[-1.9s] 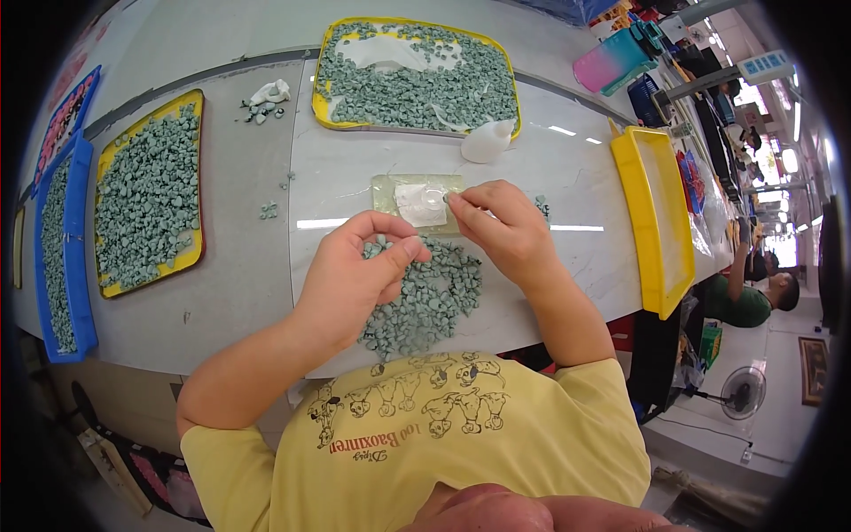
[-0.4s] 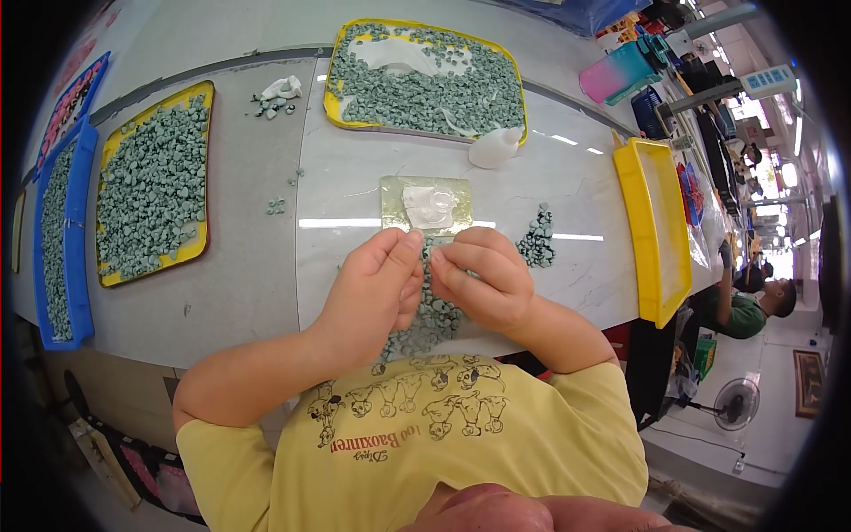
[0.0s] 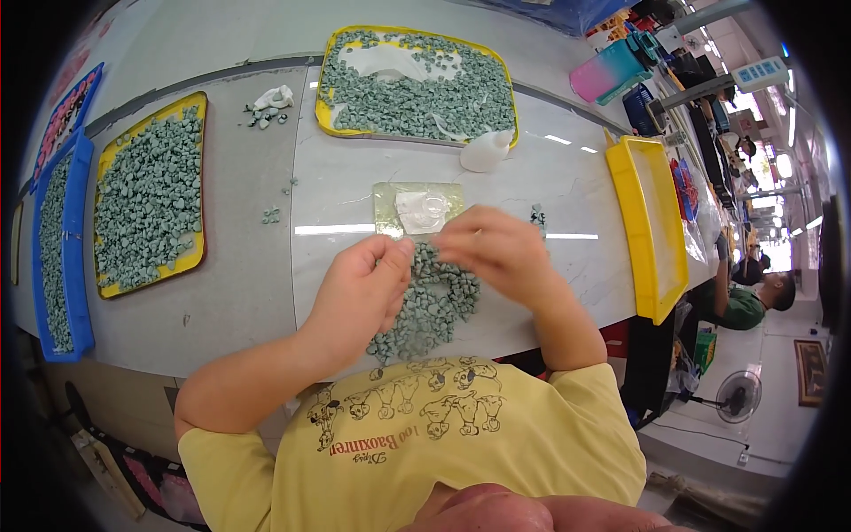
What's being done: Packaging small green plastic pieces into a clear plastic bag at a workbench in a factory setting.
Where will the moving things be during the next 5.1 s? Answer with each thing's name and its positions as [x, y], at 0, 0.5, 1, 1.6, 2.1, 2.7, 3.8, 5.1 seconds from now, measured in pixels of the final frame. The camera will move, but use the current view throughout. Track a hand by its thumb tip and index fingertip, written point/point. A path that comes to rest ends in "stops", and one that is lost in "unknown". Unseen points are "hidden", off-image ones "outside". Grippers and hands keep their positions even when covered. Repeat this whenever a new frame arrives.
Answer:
small green plastic piece: [437, 247] [526, 228] hidden hidden hidden hidden hidden hidden
small green plastic piece: hidden hidden [444, 248] [437, 244] [444, 202] [454, 204] [444, 248] hidden
left hand: [408, 241]/[399, 274] [402, 235]/[416, 251] [425, 249]/[433, 259] [418, 249]/[430, 252] [394, 231]/[416, 228] [399, 228]/[414, 225] [427, 242]/[427, 258] [410, 228]/[423, 250]
right hand: [450, 255]/[442, 238] [534, 227]/[533, 217] [466, 251]/[455, 231] [455, 255]/[448, 240] [465, 225]/[453, 205] [462, 214]/[462, 208] [456, 264]/[456, 250] [472, 259]/[465, 241]

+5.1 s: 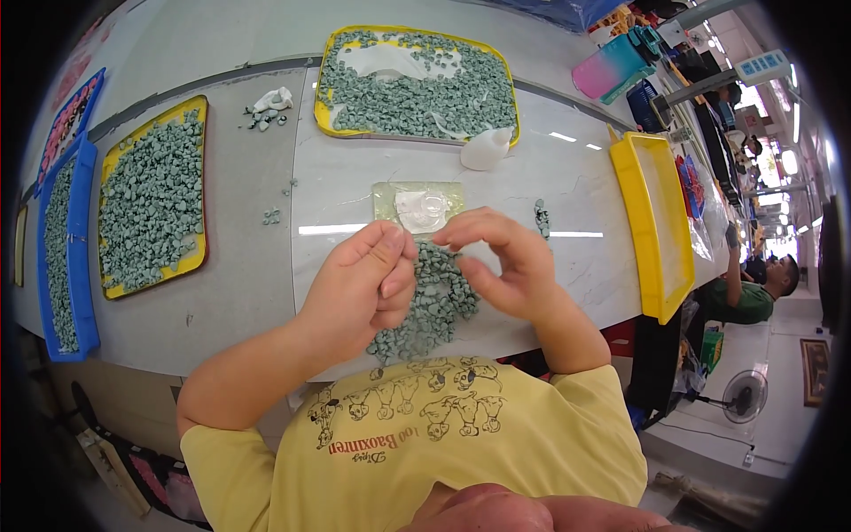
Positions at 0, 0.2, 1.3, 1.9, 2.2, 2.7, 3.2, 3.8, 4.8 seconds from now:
left hand: [395, 229]/[409, 252] [395, 233]/[411, 244] [394, 256]/[390, 239] [389, 254]/[386, 233] [382, 246]/[382, 228] [385, 248]/[384, 220] [382, 245]/[382, 217] [393, 240]/[402, 230] [416, 270]/[414, 246]
right hand: [459, 260]/[451, 242] [453, 291]/[461, 279] [442, 325]/[449, 324] [446, 326]/[446, 326] [440, 327]/[444, 327] [433, 325]/[435, 323] [432, 328]/[435, 322] [434, 319]/[441, 318] [432, 322]/[429, 322]

